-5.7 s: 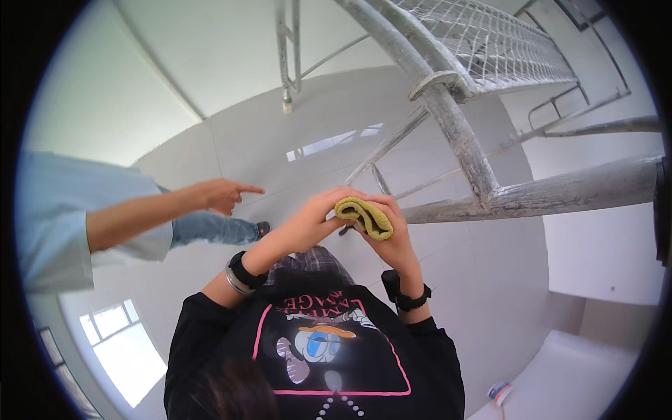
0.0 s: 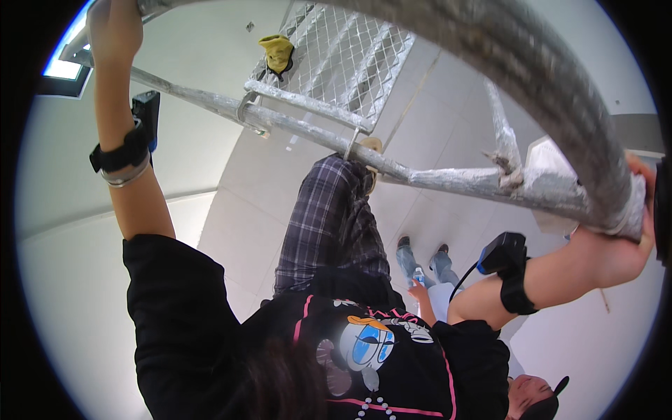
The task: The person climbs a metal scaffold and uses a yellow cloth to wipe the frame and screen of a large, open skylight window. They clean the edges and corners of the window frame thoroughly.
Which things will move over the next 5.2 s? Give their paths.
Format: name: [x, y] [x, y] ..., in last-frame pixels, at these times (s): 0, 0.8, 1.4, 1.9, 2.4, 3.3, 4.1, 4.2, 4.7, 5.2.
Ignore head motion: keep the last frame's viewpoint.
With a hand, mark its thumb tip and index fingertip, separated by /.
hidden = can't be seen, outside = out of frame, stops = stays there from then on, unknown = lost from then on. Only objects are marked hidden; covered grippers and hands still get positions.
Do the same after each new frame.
right hand: [647, 214]/[645, 159] [643, 221]/[642, 168] [642, 220]/[640, 169] [642, 226]/[642, 175] [571, 225]/[563, 216] [553, 209]/[540, 218] [554, 221]/[536, 229] [556, 211]/[538, 222] [545, 244]/[535, 223] [554, 216]/[539, 202]

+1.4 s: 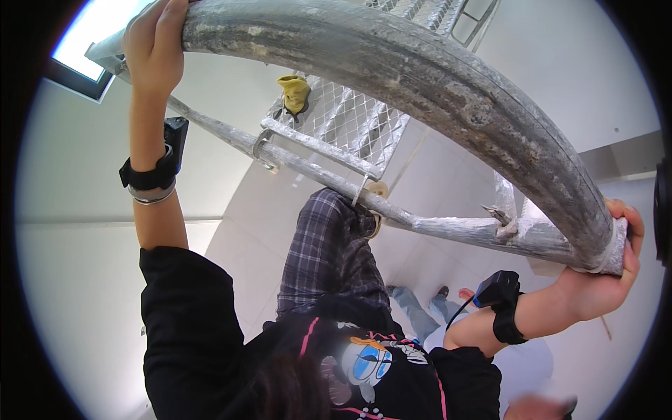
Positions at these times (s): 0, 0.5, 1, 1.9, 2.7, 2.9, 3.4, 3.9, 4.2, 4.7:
left hand: [161, 4]/outside [165, 7]/outside [215, 75]/[224, 73] [202, 103]/[209, 102] [199, 96]/[217, 81] [194, 102]/[211, 89] [191, 96]/[212, 85] [186, 94]/[208, 85] [190, 98]/[212, 86] [186, 91]/[209, 81]
right hand: [627, 252]/[626, 206] [628, 257]/[628, 211] [560, 265]/[553, 257] [542, 253]/[530, 262] [544, 263]/[527, 271] [545, 254]/[528, 264] [535, 284]/[526, 266] [543, 259]/[530, 247] [543, 253]/[531, 243] [551, 226]/[539, 236]

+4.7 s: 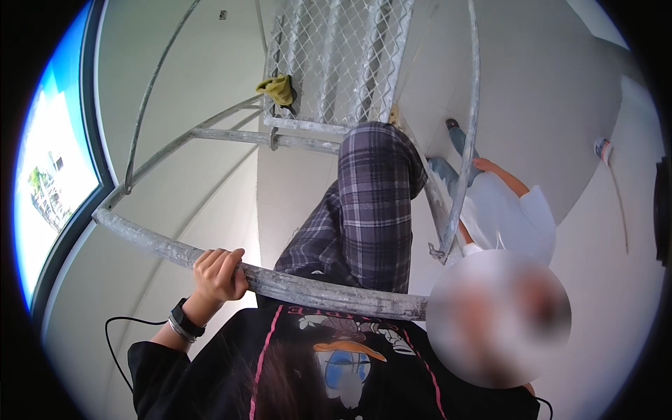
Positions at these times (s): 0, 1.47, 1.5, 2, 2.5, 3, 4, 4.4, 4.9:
left hand: [236, 270]/[239, 254] [136, 220]/[131, 233] [136, 220]/[131, 233] [138, 222]/[133, 234] [140, 221]/[135, 236] [147, 218]/[139, 235] [128, 213]/[129, 233] [129, 207]/[134, 218] [129, 210]/[134, 221]
right hand: [471, 299]/[465, 296] [461, 309]/[464, 297] [461, 309]/[464, 296] [460, 310]/[461, 295] [459, 311]/[461, 295] [471, 296]/[471, 282] [291, 164]/[291, 153] [194, 261]/[196, 233] [204, 267]/[201, 239]

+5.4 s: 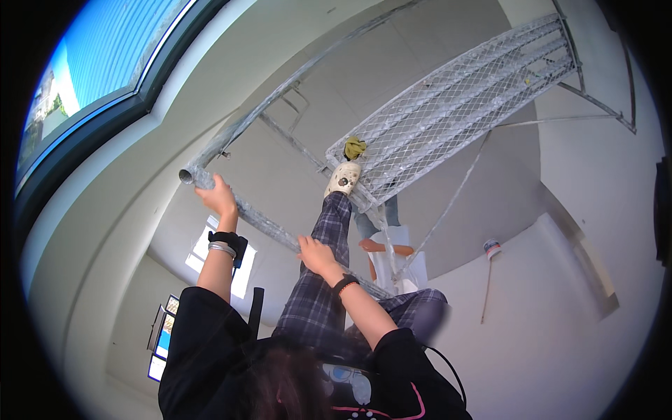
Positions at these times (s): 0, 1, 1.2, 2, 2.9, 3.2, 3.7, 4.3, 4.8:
yellow cleaning cloth: [354, 148] [354, 148] [354, 148] [358, 162] [495, 249] [520, 260] [517, 234] [542, 175] [551, 164]
left hand: [215, 173]/[204, 181] [211, 177]/[198, 184] [205, 179]/[198, 186] [199, 182]/[195, 189] [216, 163]/[205, 172] [216, 160]/[203, 168] [209, 175]/[198, 181] [241, 210]/[221, 218] [238, 216]/[224, 222]
right hand: [298, 257]/[301, 238] [342, 197]/[343, 192] [366, 173]/[365, 166] [364, 164]/[371, 156] [497, 256]/[507, 250] [515, 265]/[525, 262] [519, 241]/[528, 235] [542, 183]/[550, 176] [554, 172]/[561, 164]

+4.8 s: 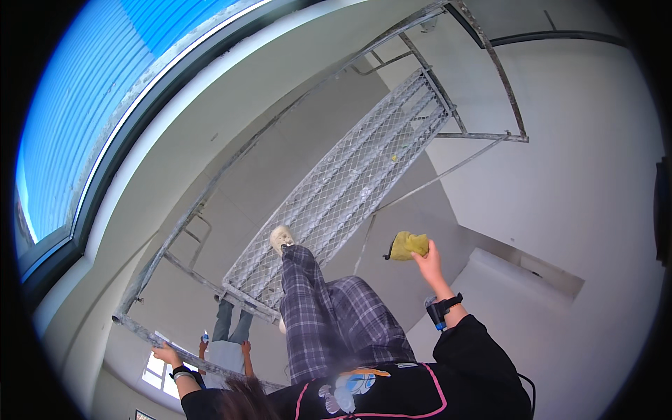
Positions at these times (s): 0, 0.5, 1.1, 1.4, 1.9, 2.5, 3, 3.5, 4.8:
yellow cleaning cloth: [407, 247] [411, 238] [471, 185] [516, 138] [537, 159] [547, 102] [538, 53] [538, 37] [503, 10]
left hand: [164, 341]/[154, 345] [241, 264]/[228, 254] [439, 195]/[431, 183] [506, 151]/[500, 135] [546, 143]/[535, 134] [540, 91]/[529, 79] [533, 58]/[517, 60] [525, 30]/[516, 35] [503, 1]/outside
right hand: [413, 252]/[421, 241] [413, 243]/[417, 228] [472, 179]/[482, 160] [510, 131]/[498, 116] [533, 120]/[502, 109] [548, 98]/[541, 98] [546, 72]/[542, 68] [550, 56]/[547, 54] unknown

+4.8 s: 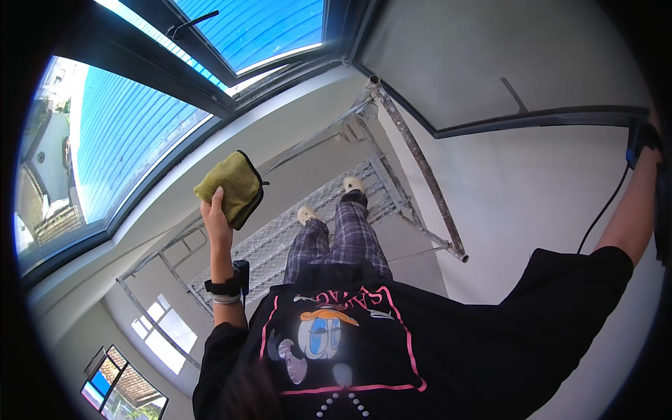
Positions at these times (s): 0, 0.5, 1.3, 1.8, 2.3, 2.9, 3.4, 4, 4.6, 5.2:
yellow cleaning cloth: [232, 188] [269, 169] [298, 134] [413, 63] [463, 44] [505, 87] [513, 81] hidden hidden hidden
left hand: [217, 187]/[217, 178] [253, 170]/[252, 162] [292, 134]/[285, 121] [408, 64]/[407, 51] [450, 38]/[443, 31] [495, 66]/[511, 81] [508, 51]/[532, 67] unknown

